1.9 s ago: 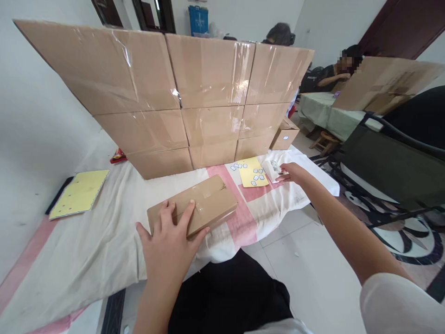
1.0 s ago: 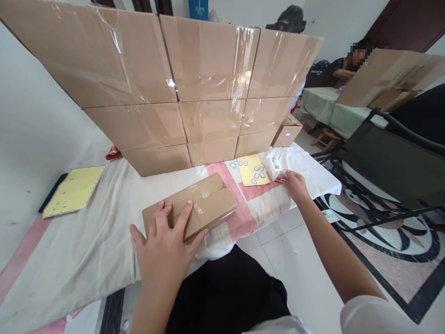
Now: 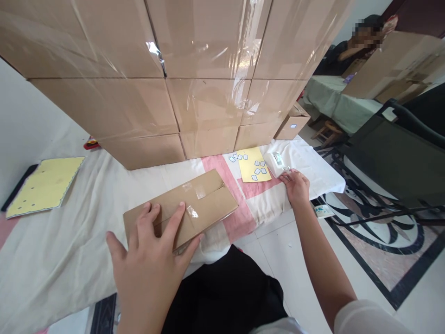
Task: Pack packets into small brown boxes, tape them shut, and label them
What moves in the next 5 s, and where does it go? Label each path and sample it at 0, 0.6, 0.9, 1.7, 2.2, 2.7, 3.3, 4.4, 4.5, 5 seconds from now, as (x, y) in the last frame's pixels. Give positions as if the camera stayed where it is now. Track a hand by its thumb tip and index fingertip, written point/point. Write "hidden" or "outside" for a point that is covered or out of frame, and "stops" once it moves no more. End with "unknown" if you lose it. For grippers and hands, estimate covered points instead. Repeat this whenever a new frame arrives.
right hand: (290, 172)/(293, 176) (289, 172)/(299, 182) (290, 172)/(299, 179) (291, 171)/(300, 179) (289, 170)/(299, 179) (286, 172)/(296, 180) (281, 171)/(292, 179) (284, 177)/(285, 180) stops

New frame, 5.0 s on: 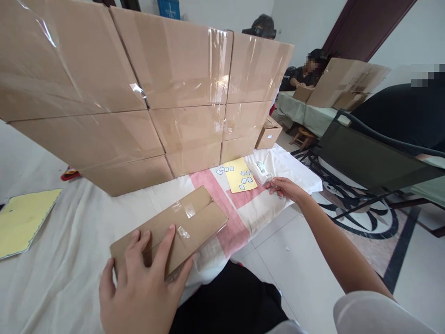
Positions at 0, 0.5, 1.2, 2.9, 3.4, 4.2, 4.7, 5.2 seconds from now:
small brown cardboard box, taped shut: (172, 233) (173, 231) (172, 232) hidden hidden (187, 210) (198, 201) (202, 200)
strip of clear tape: (268, 184) (266, 182) (267, 182) (274, 181) (273, 184) (271, 184) (221, 173) (223, 171)
right hand: (270, 181)/(270, 185) (267, 178)/(269, 185) (265, 182)/(266, 187) (273, 186)/(271, 182) (271, 186)/(276, 170) (270, 186)/(268, 175) (224, 176)/(214, 157) (224, 172)/(223, 166)

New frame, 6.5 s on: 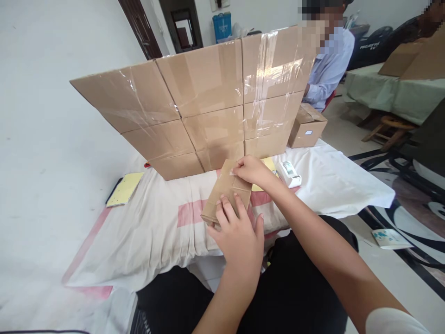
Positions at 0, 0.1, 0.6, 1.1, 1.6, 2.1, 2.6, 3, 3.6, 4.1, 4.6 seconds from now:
small brown cardboard box, taped shut: (227, 192) (227, 192) (230, 193) (230, 192) (227, 191) (227, 191) (205, 185) (201, 182) stops
strip of clear tape: (233, 173) (233, 173) (236, 172) (237, 173) (239, 176) (234, 174) (216, 174) stops
small blue-bordered white label: hidden hidden hidden hidden hidden hidden hidden hidden (264, 184) (238, 182) (234, 180)
left hand: (254, 212)/(236, 194) (254, 212)/(236, 194) (260, 215)/(242, 195) (260, 215)/(242, 195) (250, 210)/(235, 194) (246, 211)/(233, 194) (193, 196)/(196, 183) (257, 206)/(263, 203) (268, 199)/(268, 191) (266, 199)/(268, 193) (265, 199)/(268, 196)
right hand: (234, 172)/(239, 177) (235, 171)/(240, 177) (239, 171)/(242, 176) (237, 172)/(242, 171) (240, 177)/(251, 173) (235, 175)/(244, 162) (266, 172)/(261, 168) (271, 180)/(262, 173) (268, 183)/(267, 183) (240, 181)/(242, 180) (234, 180)/(237, 179)

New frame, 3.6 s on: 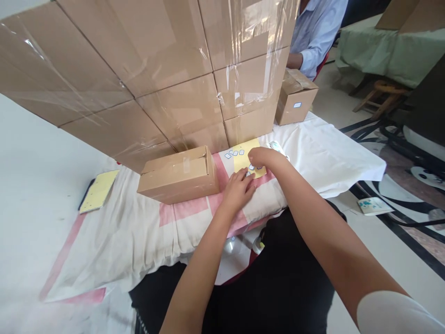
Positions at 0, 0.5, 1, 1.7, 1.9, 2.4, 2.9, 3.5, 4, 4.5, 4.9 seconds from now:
small blue-bordered white label: (251, 169) (220, 170) (215, 169) (214, 167) (214, 166) (213, 167) (213, 167) (212, 171) (205, 183) stops
left hand: (255, 185)/(255, 175) (253, 185)/(256, 178) (252, 185)/(255, 181) (252, 185)/(255, 181) (252, 185)/(254, 181) (253, 186)/(255, 180) (253, 186)/(255, 178) (232, 183)/(233, 181) (206, 183)/(192, 178) (204, 190)/(193, 182) (205, 190)/(187, 185)
right hand: (255, 168)/(253, 167) (222, 169)/(224, 168) (215, 169)/(217, 168) (216, 166)/(217, 167) (217, 165)/(217, 167) (216, 164)/(215, 167) (216, 165)/(215, 168) (214, 171)/(207, 158) (208, 180)/(212, 173) (206, 184)/(207, 171) (206, 186)/(206, 172)

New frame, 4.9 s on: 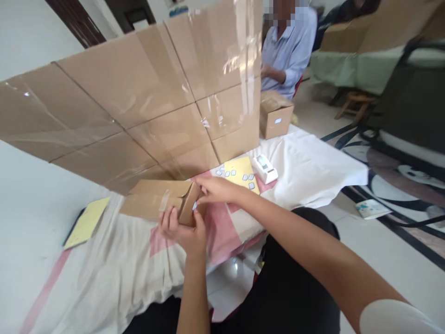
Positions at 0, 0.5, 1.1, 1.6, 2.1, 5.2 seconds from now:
small brown cardboard box, taped shut: (161, 202) (162, 200) (162, 201) (162, 193) (279, 106) (288, 129)
small blue-bordered white label: (195, 206) (194, 209) (192, 210) (190, 213) (298, 149) (300, 137)
left hand: (195, 211)/(175, 208) (197, 212)/(168, 208) (195, 217)/(166, 212) unknown
right hand: (196, 206)/(196, 192) (193, 211)/(200, 196) (195, 215)/(193, 192) (193, 225)/(182, 178) (307, 150)/(326, 106) unknown

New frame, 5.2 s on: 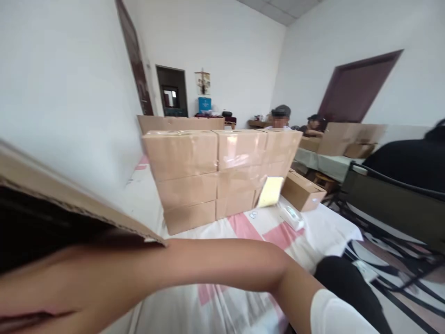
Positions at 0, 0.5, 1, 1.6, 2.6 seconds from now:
small brown cardboard box with open flaps: hidden (253, 242) (271, 243) (271, 248) (292, 270)
red snack packet: hidden hidden (235, 225) (241, 237) hidden

